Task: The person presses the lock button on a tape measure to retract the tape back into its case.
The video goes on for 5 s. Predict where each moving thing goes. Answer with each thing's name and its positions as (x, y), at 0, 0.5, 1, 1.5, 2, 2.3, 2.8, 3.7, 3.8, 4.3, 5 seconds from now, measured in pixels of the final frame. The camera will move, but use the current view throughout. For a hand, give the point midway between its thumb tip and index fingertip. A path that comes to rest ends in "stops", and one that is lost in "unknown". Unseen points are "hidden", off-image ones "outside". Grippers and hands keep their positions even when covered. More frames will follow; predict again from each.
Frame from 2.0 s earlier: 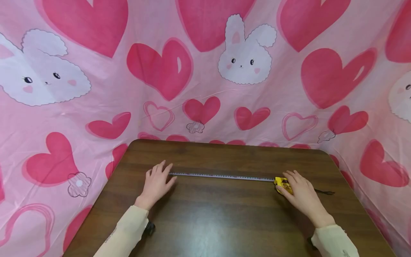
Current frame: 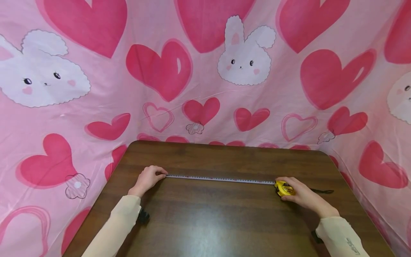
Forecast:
left hand: (165, 176) (164, 177) (163, 176) (162, 177) (163, 176) (162, 177) (162, 176) (166, 176) (167, 176) (170, 177) (174, 176)

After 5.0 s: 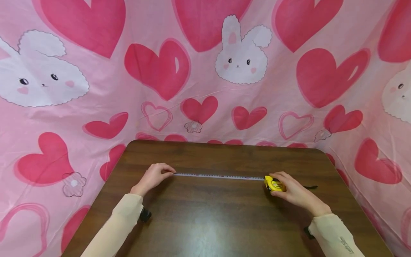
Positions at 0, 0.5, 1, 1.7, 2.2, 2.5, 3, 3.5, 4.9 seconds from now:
yellow tape measure: (274, 184) (269, 184) (267, 184) (263, 183) (260, 183) (259, 183) (257, 182) (254, 182) (248, 182)
left hand: (173, 175) (176, 174) (180, 174) (184, 174) (186, 174) (188, 175) (191, 174) (194, 174) (199, 175)
right hand: (272, 186) (267, 185) (265, 184) (262, 184) (258, 183) (257, 183) (254, 183) (252, 183) (245, 183)

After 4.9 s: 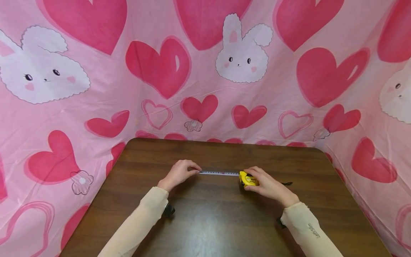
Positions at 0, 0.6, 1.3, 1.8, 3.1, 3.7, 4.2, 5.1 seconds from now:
yellow tape measure: (248, 180) (245, 180) (241, 180) (238, 180) (233, 182) (232, 182) (232, 183) (253, 184)
left hand: (200, 173) (204, 173) (208, 174) (212, 174) (220, 177) (222, 176) (223, 176) (211, 178)
right hand: (245, 181) (242, 182) (237, 182) (234, 182) (229, 184) (228, 184) (228, 186) (250, 186)

